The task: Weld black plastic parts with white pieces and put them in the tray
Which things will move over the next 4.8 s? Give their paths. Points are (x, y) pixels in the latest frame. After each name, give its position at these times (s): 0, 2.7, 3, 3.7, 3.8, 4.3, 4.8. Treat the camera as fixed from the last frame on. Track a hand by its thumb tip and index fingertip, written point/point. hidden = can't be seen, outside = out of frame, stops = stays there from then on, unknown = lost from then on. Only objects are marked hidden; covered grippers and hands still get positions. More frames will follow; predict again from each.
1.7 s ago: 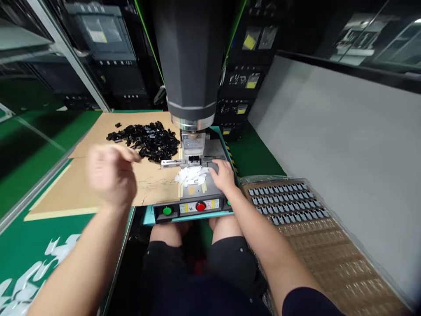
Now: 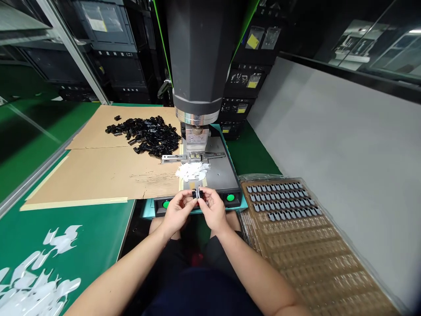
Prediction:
black plastic part with white insert: (195, 193) (264, 220) (265, 219) (270, 215) stops
black plastic part with white insert: (201, 194) (268, 219) stops
thin white piece: hidden hidden hidden hidden (211, 166) (206, 172) (199, 175)
right hand: (199, 199)/(200, 189) (260, 221)/(260, 215) (260, 216)/(262, 211) (212, 168)/(209, 167) (214, 167)/(210, 167) (205, 176)/(204, 178) (197, 179)/(198, 177)

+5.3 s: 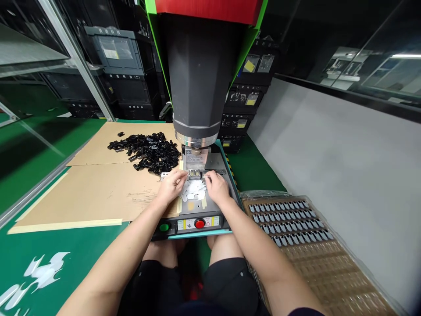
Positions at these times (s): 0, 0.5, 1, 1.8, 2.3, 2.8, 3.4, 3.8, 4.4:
bunch of black plastic parts: (169, 160) (169, 160) (165, 159) (138, 179) (133, 173) (133, 173) (141, 176) (148, 182) (128, 182)
left hand: (188, 177)/(189, 176) (194, 182)/(197, 175) (182, 167)/(184, 163) (156, 174)/(155, 173) (191, 154)/(192, 149) (184, 146)/(183, 141) (156, 164)/(155, 162) (167, 162)/(168, 161) (150, 184)/(151, 180)
right hand: (207, 177)/(204, 177) (198, 179)/(193, 172) (204, 182)/(202, 174) (204, 182)/(203, 176) (206, 180)/(205, 174) (206, 180)/(205, 173) (206, 180)/(204, 174) (206, 181)/(205, 175) (199, 182)/(197, 177)

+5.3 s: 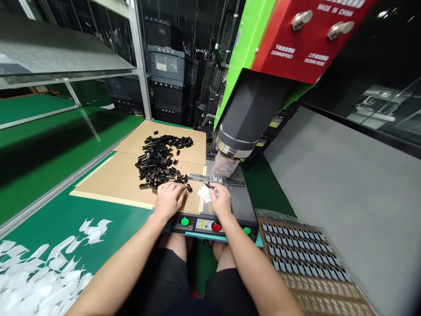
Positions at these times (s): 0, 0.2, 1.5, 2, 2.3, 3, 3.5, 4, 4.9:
black plastic part: (185, 187) (205, 184) (217, 179) (217, 179) (217, 179) (217, 179) (217, 179) (217, 179) (218, 217)
black plastic part: (210, 186) (225, 184) (222, 180) (222, 180) (222, 180) (222, 180) (222, 180) (222, 180) (223, 218)
left hand: (184, 191)/(186, 188) (203, 188)/(203, 186) (185, 219)/(194, 205) (191, 208)/(191, 198) (191, 178)/(186, 175) (191, 193)/(191, 190) (209, 187)/(208, 181) (219, 180)/(218, 179) (220, 224)/(214, 216)
right hand: (212, 189)/(209, 185) (224, 187)/(222, 183) (248, 229)/(245, 213) (245, 226)/(244, 211) (245, 225)/(244, 211) (245, 225)/(244, 212) (235, 196)/(236, 188) (220, 181)/(220, 178) (221, 225)/(222, 214)

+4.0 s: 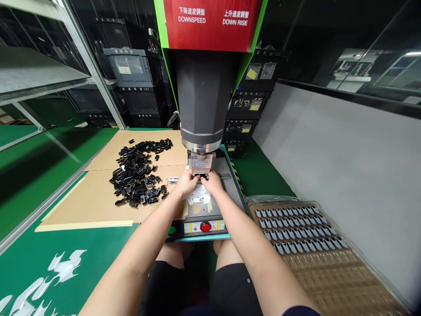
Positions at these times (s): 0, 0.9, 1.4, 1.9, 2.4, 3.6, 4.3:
black plastic part: (197, 176) (199, 218) (198, 221) (199, 224) (200, 226) (284, 271) (280, 268)
black plastic part: (204, 176) (205, 218) (205, 221) (209, 222) (209, 225) (285, 275) (286, 269)
left hand: (200, 176)/(199, 176) (200, 225)/(196, 217) (202, 226)/(198, 219) (198, 224)/(201, 217) (198, 225)/(201, 216) (172, 229)/(169, 224) (177, 230)/(173, 226)
right hand: (202, 178)/(202, 174) (205, 224)/(204, 212) (206, 224)/(208, 215) (212, 222)/(209, 213) (211, 227)/(210, 216) (280, 275)/(281, 269) (284, 269)/(283, 261)

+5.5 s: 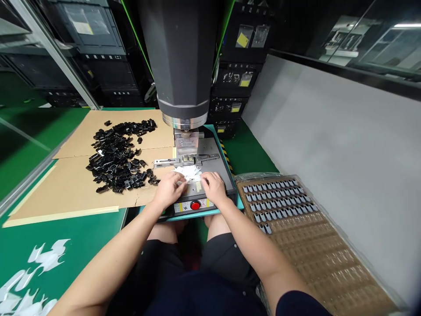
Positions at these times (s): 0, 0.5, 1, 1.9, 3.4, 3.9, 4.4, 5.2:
black plastic part: hidden hidden hidden (163, 170) (184, 160) hidden hidden hidden
thin white piece: (185, 181) (186, 161) hidden hidden hidden hidden hidden hidden
thin white piece: (200, 177) (192, 160) hidden hidden hidden hidden hidden hidden
left hand: (185, 182)/(183, 182) (186, 161)/(188, 162) (189, 166)/(189, 159) (163, 175)/(163, 173) (165, 205)/(166, 188) (170, 199)/(167, 185) (184, 187)/(179, 172) unknown
right hand: (203, 179)/(201, 178) (195, 161)/(191, 158) (193, 166)/(188, 156) (195, 164)/(191, 160) (222, 191)/(217, 183) (203, 174)/(201, 167) (202, 176)/(199, 171) (191, 157)/(191, 155)

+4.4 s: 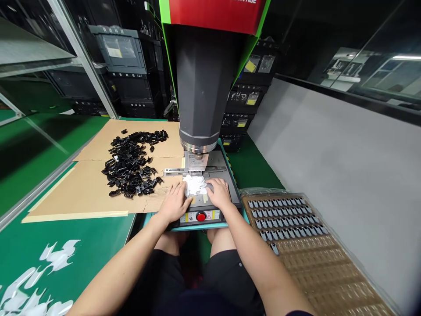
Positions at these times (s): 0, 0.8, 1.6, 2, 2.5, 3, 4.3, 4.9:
black plastic part: hidden hidden (187, 172) (190, 183) (187, 192) (189, 199) (195, 214) (281, 253)
black plastic part: hidden (200, 168) (192, 171) (195, 177) (198, 189) (195, 199) (201, 220) (286, 254)
right hand: (208, 188)/(206, 183) (199, 169)/(199, 167) (197, 175)/(193, 171) (198, 175)/(194, 180) (194, 191)/(194, 185) (193, 204)/(196, 193) (195, 224)/(199, 212) (280, 254)/(282, 250)

